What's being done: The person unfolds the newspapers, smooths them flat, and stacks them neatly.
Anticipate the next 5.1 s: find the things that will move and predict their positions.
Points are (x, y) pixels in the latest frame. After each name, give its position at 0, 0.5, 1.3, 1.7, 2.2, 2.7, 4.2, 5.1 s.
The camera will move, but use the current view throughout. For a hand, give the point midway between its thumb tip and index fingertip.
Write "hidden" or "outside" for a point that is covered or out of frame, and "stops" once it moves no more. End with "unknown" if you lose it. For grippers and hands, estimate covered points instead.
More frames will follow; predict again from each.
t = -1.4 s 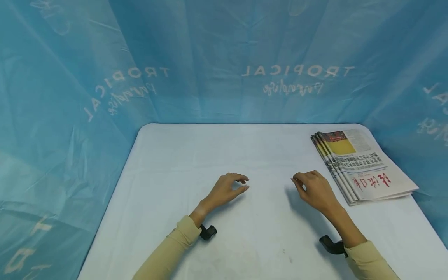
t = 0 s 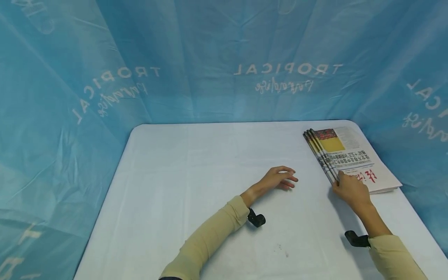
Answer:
Chinese newspaper: (351, 157) (350, 161) (345, 164) (336, 169) (320, 171) (308, 172) (270, 175) (240, 186)
left hand: (295, 174) (293, 173) (293, 174) (292, 175) (293, 172) (292, 175) (256, 178) (224, 190)
right hand: (340, 184) (342, 186) (340, 191) (335, 197) (314, 197) (301, 199) (254, 198) (254, 196)

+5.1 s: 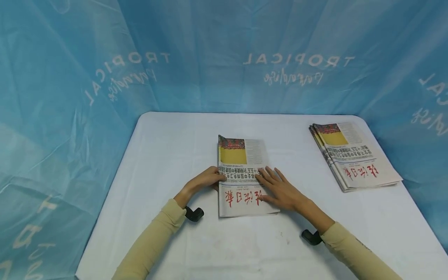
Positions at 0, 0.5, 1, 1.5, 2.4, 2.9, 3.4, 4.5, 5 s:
Chinese newspaper: (246, 175) (242, 177) (242, 177) (243, 178) (245, 183) stops
left hand: (229, 179) (224, 182) (219, 170) (220, 150) (225, 146) (227, 149) (225, 148) stops
right hand: (259, 186) (262, 188) (264, 189) (265, 190) (267, 194) (267, 196) (277, 182) (261, 186) (262, 186)

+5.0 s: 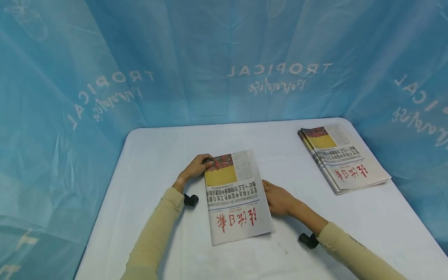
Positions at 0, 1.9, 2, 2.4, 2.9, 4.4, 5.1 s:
Chinese newspaper: (235, 194) (217, 200) (217, 200) (221, 199) (227, 198) (233, 200) (234, 200)
right hand: (255, 195) (264, 196) (264, 196) (267, 195) (275, 194) (280, 172) (275, 176)

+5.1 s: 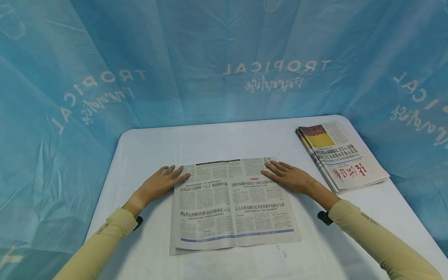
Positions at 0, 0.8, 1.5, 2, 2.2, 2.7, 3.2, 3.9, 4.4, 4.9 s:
Chinese newspaper: (232, 202) (231, 202) (233, 201) (233, 201) (233, 201) (232, 191) (230, 185) stops
left hand: (181, 179) (184, 177) (184, 175) (181, 177) (179, 175) (177, 166) (179, 165) (177, 173) stops
right hand: (273, 176) (272, 175) (270, 173) (273, 175) (275, 174) (277, 158) (275, 156) (273, 163) (274, 168) (274, 168)

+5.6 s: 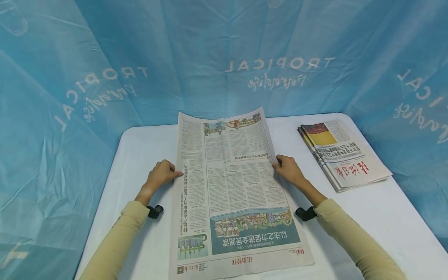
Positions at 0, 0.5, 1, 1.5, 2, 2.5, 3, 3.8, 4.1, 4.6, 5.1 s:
left hand: (181, 175) (178, 174) (177, 174) (186, 158) (237, 154) (260, 147) (268, 146) (265, 147) (263, 147) (259, 146) (243, 144)
right hand: (275, 165) (280, 175) (284, 187) (285, 188) (286, 189) (285, 190) (286, 190) (286, 190) (287, 189) (289, 187) (285, 185)

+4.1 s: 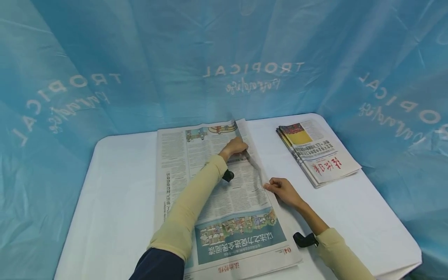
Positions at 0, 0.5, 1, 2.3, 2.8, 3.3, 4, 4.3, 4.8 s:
left hand: (245, 149) (241, 149) (225, 149) (184, 154) (169, 161) (150, 166) (166, 181) (165, 186) (141, 188)
right hand: (270, 189) (272, 187) (268, 185) (262, 169) (262, 169) (265, 169) (267, 169) (268, 171) (272, 169)

